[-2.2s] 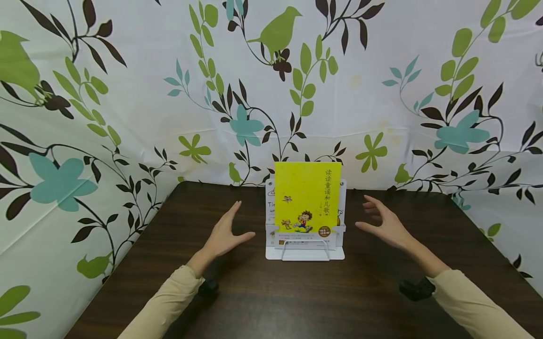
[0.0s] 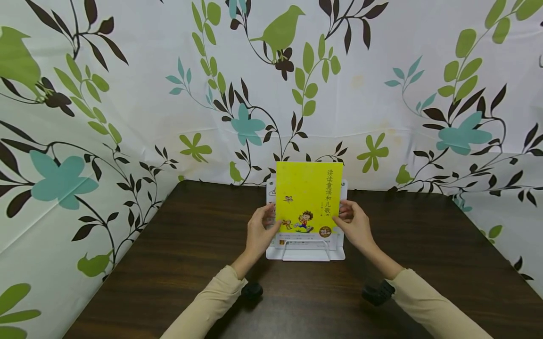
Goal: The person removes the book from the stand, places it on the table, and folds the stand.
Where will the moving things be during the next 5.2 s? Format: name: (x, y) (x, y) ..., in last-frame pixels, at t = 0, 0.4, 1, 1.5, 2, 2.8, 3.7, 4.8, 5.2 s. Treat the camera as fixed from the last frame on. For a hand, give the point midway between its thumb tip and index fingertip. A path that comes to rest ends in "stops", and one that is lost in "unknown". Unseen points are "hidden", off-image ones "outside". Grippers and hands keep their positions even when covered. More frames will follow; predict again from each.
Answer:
yellow children's book: (308, 204) (308, 205) (308, 205) (308, 206) (308, 206) (307, 201) (307, 182) (328, 195) (341, 209)
left hand: (276, 214) (276, 213) (276, 212) (276, 214) (276, 214) (275, 209) (273, 189) (294, 200) (309, 210)
right hand: (337, 211) (337, 211) (338, 211) (338, 212) (337, 213) (336, 206) (339, 185) (361, 199) (376, 213)

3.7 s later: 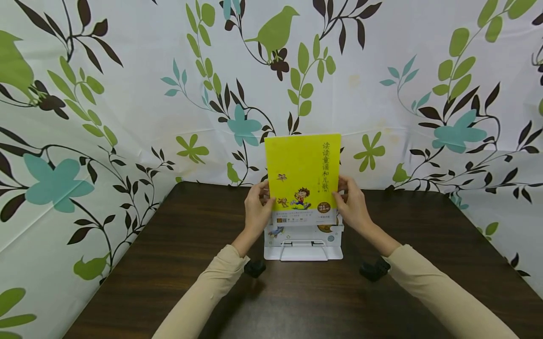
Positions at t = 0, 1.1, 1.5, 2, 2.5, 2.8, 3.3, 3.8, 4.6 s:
yellow children's book: (304, 182) (324, 194) (338, 208) (360, 222) (371, 233) (377, 237) (384, 238) (385, 246) (390, 256)
left hand: (270, 190) (290, 200) (306, 209) (329, 222) (341, 230) (347, 233) (353, 240) (360, 250) (365, 269)
right hand: (335, 185) (358, 198) (372, 212) (394, 227) (405, 239) (412, 242) (420, 242) (421, 251) (424, 259)

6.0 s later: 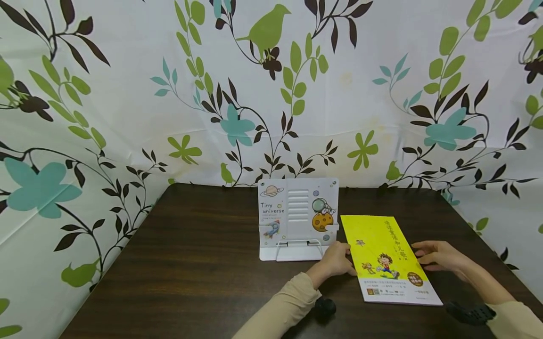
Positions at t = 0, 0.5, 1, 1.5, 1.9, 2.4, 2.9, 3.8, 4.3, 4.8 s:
left hand: (355, 267) (348, 254) (296, 223) (256, 218) (256, 215) (257, 215) (257, 217) (256, 221) (256, 230) (258, 236)
right hand: (419, 257) (404, 242) (378, 225) (348, 216) (341, 214) (338, 212) (337, 212) (335, 209) (330, 205) (326, 201)

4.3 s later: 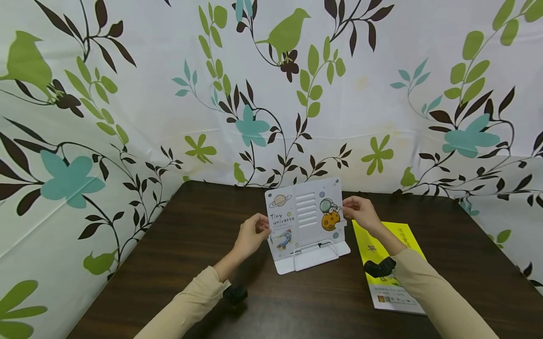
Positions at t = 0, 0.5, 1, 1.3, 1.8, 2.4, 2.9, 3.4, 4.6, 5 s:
left hand: (267, 229) (270, 236) (271, 235) (266, 211) (269, 202) (269, 203) (269, 203) (269, 205) (282, 219) (290, 221)
right hand: (342, 208) (339, 204) (341, 202) (339, 220) (324, 249) (318, 248) (317, 246) (318, 245) (319, 235) (321, 232)

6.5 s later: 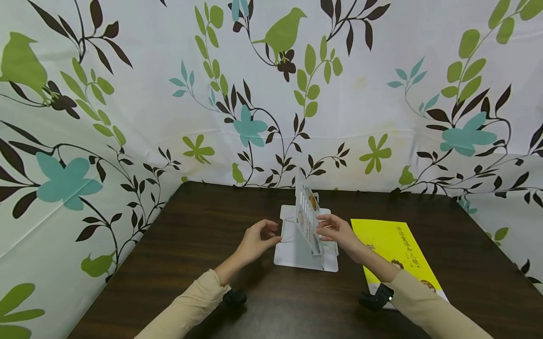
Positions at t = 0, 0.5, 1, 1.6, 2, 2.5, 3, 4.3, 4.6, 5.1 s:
right hand: (317, 226) (310, 229) (306, 233) (306, 233) (305, 233) (305, 233) (313, 232) (319, 232) (319, 232) (313, 232)

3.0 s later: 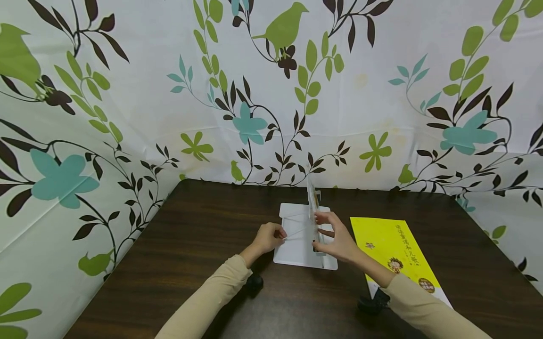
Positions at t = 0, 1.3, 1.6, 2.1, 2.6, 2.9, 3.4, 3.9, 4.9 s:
white folding book stand: (309, 227) (311, 229) (311, 229) (310, 227) (307, 225) (306, 225) (303, 224) (298, 225) (293, 229)
left hand: (281, 242) (283, 242) (282, 242) (282, 235) (290, 213) (294, 216) (288, 217) (270, 227) (255, 248)
right hand: (313, 231) (319, 231) (319, 231) (313, 231) (308, 232) (305, 233) (301, 233) (306, 241) (304, 254)

